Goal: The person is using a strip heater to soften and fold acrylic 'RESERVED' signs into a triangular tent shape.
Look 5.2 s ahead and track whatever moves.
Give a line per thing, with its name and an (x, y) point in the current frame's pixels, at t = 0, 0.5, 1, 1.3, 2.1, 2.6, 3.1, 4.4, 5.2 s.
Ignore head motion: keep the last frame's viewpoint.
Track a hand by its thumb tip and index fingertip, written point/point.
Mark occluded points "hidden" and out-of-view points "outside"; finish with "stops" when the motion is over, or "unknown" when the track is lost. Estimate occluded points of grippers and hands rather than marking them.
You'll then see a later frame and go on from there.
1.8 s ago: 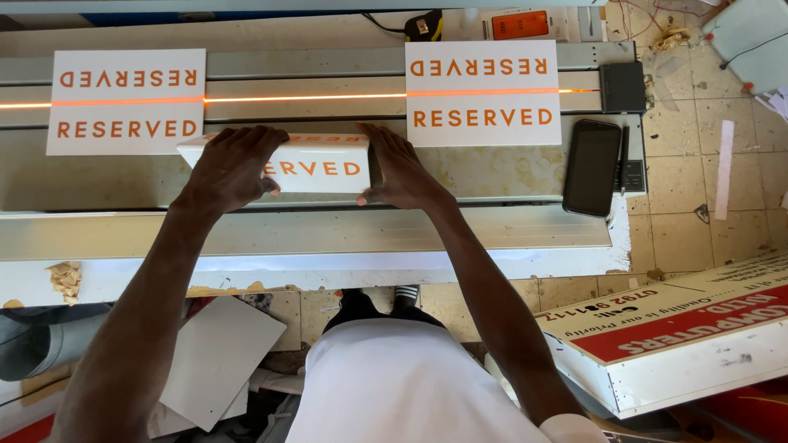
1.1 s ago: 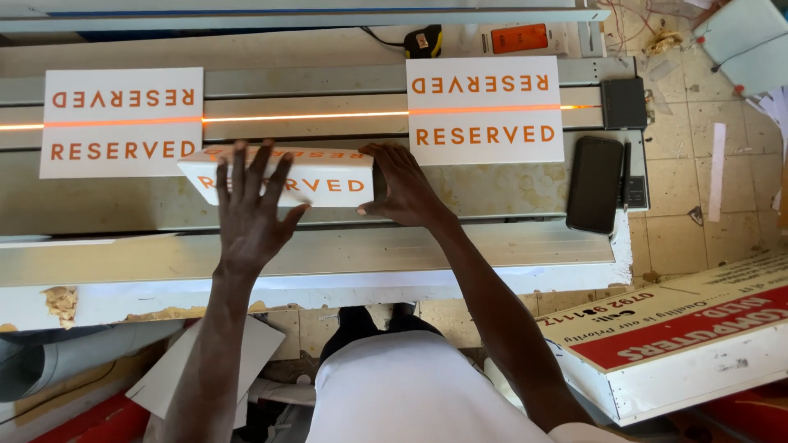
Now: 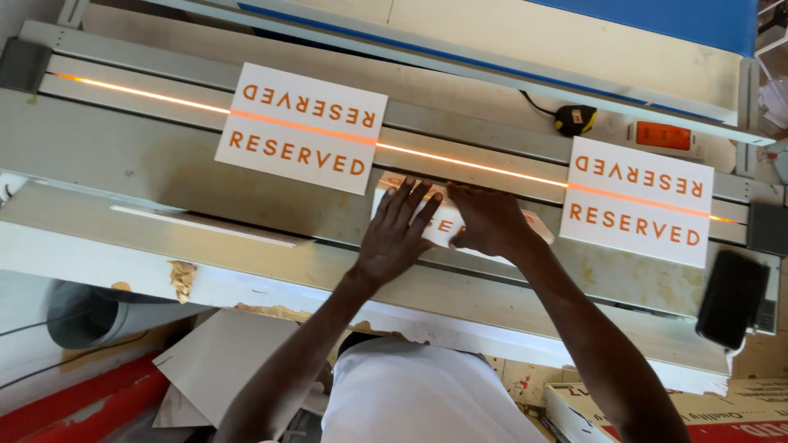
left hand: (437, 247)/(441, 193) (311, 203)/(322, 138) (318, 182)/(330, 114) (317, 186)/(329, 114) (315, 182)/(327, 110) (316, 181)/(328, 111) (316, 183)/(328, 112) stops
right hand: (458, 240)/(444, 182) (450, 241)/(441, 193) (450, 244)/(443, 197) (448, 247)/(444, 193) (446, 245)/(442, 192) (447, 244)/(442, 193) stops

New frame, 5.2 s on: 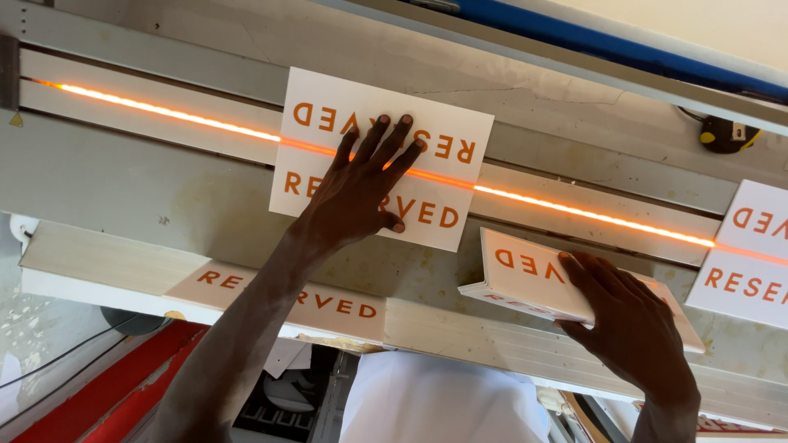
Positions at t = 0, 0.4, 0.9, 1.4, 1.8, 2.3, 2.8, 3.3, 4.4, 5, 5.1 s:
left hand: (398, 229)/(419, 141) (398, 230)/(419, 141) (400, 234)/(419, 141) (403, 230)/(422, 139) (406, 229)/(424, 136) (404, 229)/(424, 136) (406, 230)/(425, 137) (403, 229)/(425, 138) (407, 229)/(425, 128) (500, 312)/(486, 258) (497, 307)/(488, 250)

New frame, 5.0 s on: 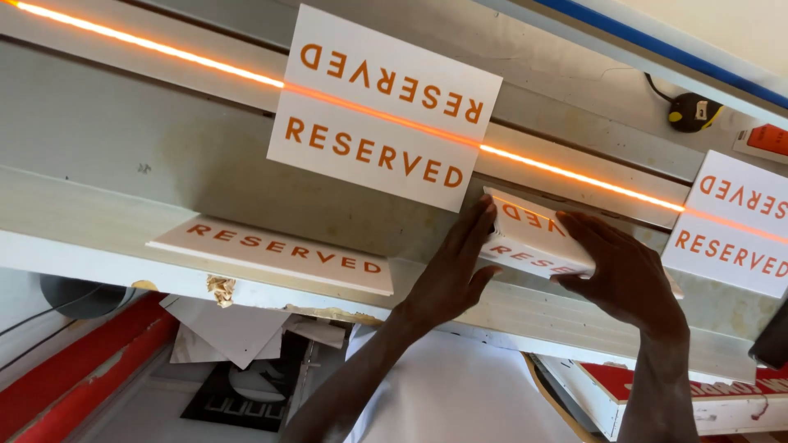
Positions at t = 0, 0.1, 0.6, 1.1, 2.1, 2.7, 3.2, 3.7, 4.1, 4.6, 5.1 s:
stack of folded white RESERVED signs: (573, 245) (571, 248) (572, 265) (580, 268) (574, 262) (592, 280) (603, 287) (582, 269) (576, 271) (587, 267) (586, 262)
left hand: (502, 264)/(493, 208) (497, 262)/(493, 202) (501, 292)/(502, 211) (497, 288)/(510, 220) (498, 276)/(484, 226) (507, 297)/(513, 281) (530, 326)/(550, 308) (489, 284)/(496, 262) (482, 285)/(489, 215) (488, 281)/(504, 194) (488, 273)/(510, 202)
right hand: (556, 276)/(560, 214) (554, 278)/(560, 213) (559, 286)/(563, 223) (558, 285)/(564, 227) (608, 313)/(650, 257) (608, 316)/(657, 261) (610, 316)/(637, 248) (609, 318)/(652, 261) (608, 319)/(649, 260) (611, 315)/(654, 256) (610, 312)/(657, 251)

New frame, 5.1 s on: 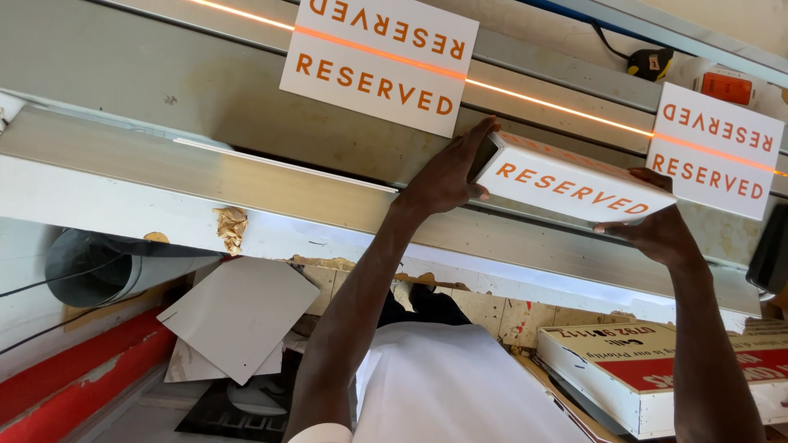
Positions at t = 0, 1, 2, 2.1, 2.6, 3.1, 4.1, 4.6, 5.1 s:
left hand: (483, 199)/(495, 120) (487, 195)/(501, 127) (483, 158)/(470, 138) (456, 151)/(457, 140) (443, 150)/(454, 141) (443, 150)/(453, 141) (443, 150)/(456, 140) (447, 146)/(455, 139) (449, 145)/(455, 137)
right hand: (602, 236)/(634, 174) (605, 238)/(635, 174) (611, 239)/(646, 182) stops

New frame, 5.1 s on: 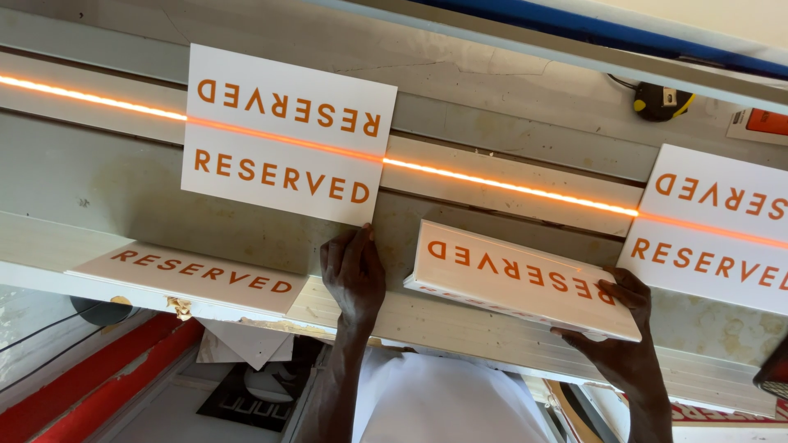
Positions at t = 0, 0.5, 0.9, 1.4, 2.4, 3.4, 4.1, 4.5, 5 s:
stack of folded white RESERVED signs: (521, 279) (521, 279) (522, 279) (522, 280) (524, 280) (509, 273) (510, 266) stops
left hand: (364, 232)/(369, 227) (365, 233)/(369, 228) (363, 232)/(369, 227) (367, 234)/(370, 229) (374, 175)/(346, 140) (386, 203)/(361, 166) (387, 212)/(355, 177) (379, 230)/(333, 194) (374, 229)/(332, 195)
right hand: (559, 338)/(603, 286) (559, 337)/(604, 285) (559, 337)/(606, 283) (559, 337)/(604, 285) (560, 334)/(604, 283) (552, 331)/(594, 280) (553, 327)/(595, 275) (555, 328)/(598, 271) (555, 329)/(600, 269)

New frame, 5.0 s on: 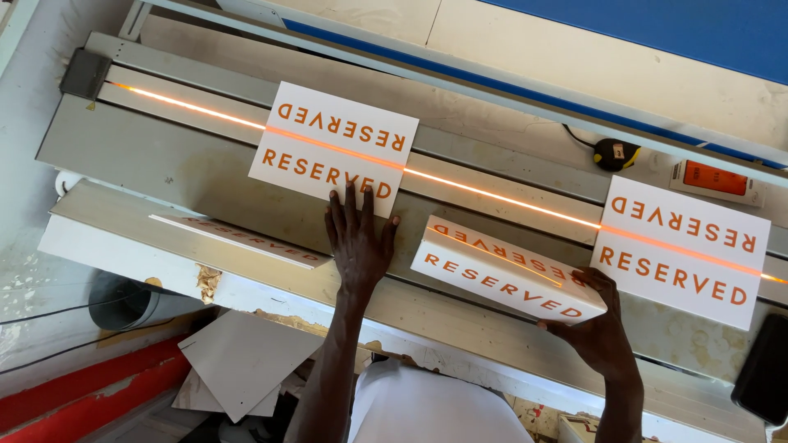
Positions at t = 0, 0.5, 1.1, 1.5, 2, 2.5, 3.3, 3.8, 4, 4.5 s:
left hand: (396, 218)/(367, 187) (389, 216)/(367, 187) (389, 216)/(367, 187) (388, 216)/(368, 188) (388, 217)/(368, 188) (392, 230)/(363, 199) (428, 277)/(436, 218) (501, 317)/(569, 272) (522, 317)/(583, 277) (521, 305)/(564, 273)
right hand: (544, 331)/(578, 273) (544, 331)/(578, 274) (543, 331)/(579, 273) (543, 330)/(578, 274) (543, 331)/(578, 273) (539, 329)/(579, 279) (542, 331)/(580, 277) (547, 328)/(579, 269) (545, 324)/(576, 266) (570, 331)/(619, 271)

